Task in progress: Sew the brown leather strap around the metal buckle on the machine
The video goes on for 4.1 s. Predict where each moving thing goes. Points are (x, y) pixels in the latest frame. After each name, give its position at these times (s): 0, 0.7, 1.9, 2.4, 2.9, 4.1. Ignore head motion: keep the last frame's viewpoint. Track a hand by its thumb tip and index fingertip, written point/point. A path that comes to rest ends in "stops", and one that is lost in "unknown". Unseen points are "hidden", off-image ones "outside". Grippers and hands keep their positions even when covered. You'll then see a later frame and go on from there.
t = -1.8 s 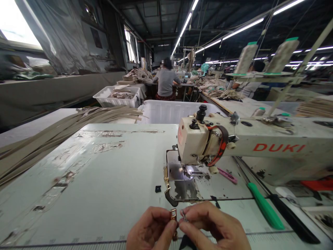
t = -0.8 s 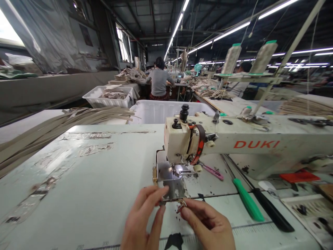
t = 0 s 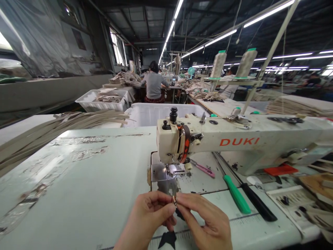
brass and steel sewing guide attachment: (174, 201) (176, 200) (182, 171) stops
left hand: (180, 206)/(175, 207) (178, 191)/(172, 197) (170, 189)/(180, 177) (179, 189)/(179, 175) (176, 191)/(180, 176) (173, 187)/(179, 174)
right hand: (182, 208)/(177, 202) (186, 205)/(180, 200) (191, 172)/(192, 175) unknown

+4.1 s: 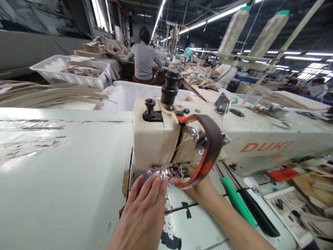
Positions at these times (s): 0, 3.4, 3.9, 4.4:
left hand: (159, 201)/(168, 182) (161, 194)/(164, 193) (165, 198)/(168, 186) (166, 197)/(166, 183)

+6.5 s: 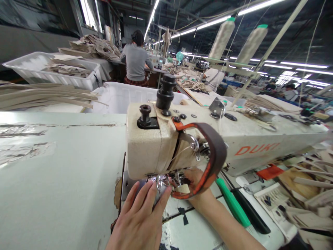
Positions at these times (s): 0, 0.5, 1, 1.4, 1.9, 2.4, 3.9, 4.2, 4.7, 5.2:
brass and steel sewing guide attachment: (171, 183) (171, 183) (171, 187) (171, 187) (170, 191) (171, 191) (170, 189) (166, 184) hidden hidden
left hand: (160, 214)/(168, 200) (160, 213)/(170, 190) (160, 209)/(167, 192) (161, 211)/(168, 190) (163, 210)/(167, 191) (164, 210)/(167, 193) (158, 211)/(167, 191) (156, 213)/(169, 194) (155, 208)/(158, 193) (157, 208)/(160, 191)
right hand: (170, 181)/(169, 179) (171, 181)/(170, 180) (172, 180)/(172, 184) (172, 182)/(174, 187) (174, 179)/(180, 187) unknown

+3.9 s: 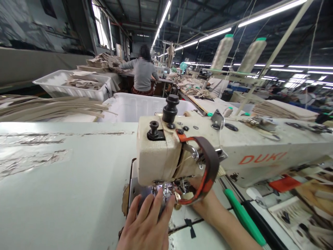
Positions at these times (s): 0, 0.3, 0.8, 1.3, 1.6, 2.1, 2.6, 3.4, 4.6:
brass and steel sewing guide attachment: (176, 197) (172, 192) hidden hidden hidden (173, 190) (173, 190) (177, 193) (174, 189)
left hand: (164, 219)/(173, 199) (163, 222)/(175, 202) (161, 216)/(164, 201) (164, 217)/(166, 199) (163, 218)/(167, 200) (166, 218)/(170, 198) (165, 217)/(169, 201) (168, 219)/(168, 197) (164, 220)/(169, 195)
right hand: (177, 189)/(177, 190) (179, 186)/(178, 184) (190, 197)/(187, 199) (181, 180)/(180, 177) (177, 188)/(177, 189) (180, 187)/(179, 190) (178, 187)/(178, 191) (179, 187)/(179, 186) (189, 185)/(186, 192)

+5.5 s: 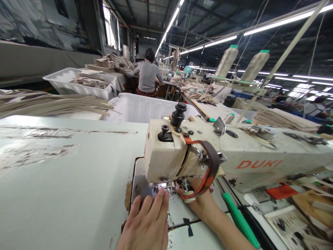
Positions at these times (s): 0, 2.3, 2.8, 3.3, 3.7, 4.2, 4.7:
brass and steel sewing guide attachment: (174, 189) (178, 188) (178, 189) (179, 191) (181, 193) (183, 190) (183, 191)
green-handled screwdriver: (231, 204) hidden (248, 171) (242, 171) (254, 170) (250, 175) (254, 169)
left hand: (162, 216)/(168, 196) (165, 217)/(170, 194) (161, 218)/(169, 193) (159, 221)/(169, 194) (168, 222)/(180, 197) (164, 225)/(181, 195) (166, 225)/(179, 197)

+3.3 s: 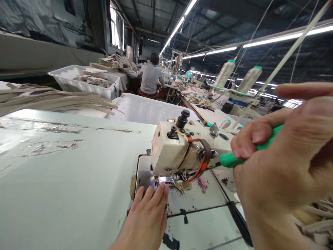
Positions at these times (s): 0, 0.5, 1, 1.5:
green-handled screwdriver: (227, 160) (235, 160) (232, 160) (235, 159)
left hand: (160, 210)/(169, 188) (167, 212)/(178, 191) (164, 214)/(179, 189) (165, 214)/(178, 191)
right hand: outside/(294, 102) (311, 112)/(300, 118) (309, 115)/(309, 111) (307, 112)/(302, 100)

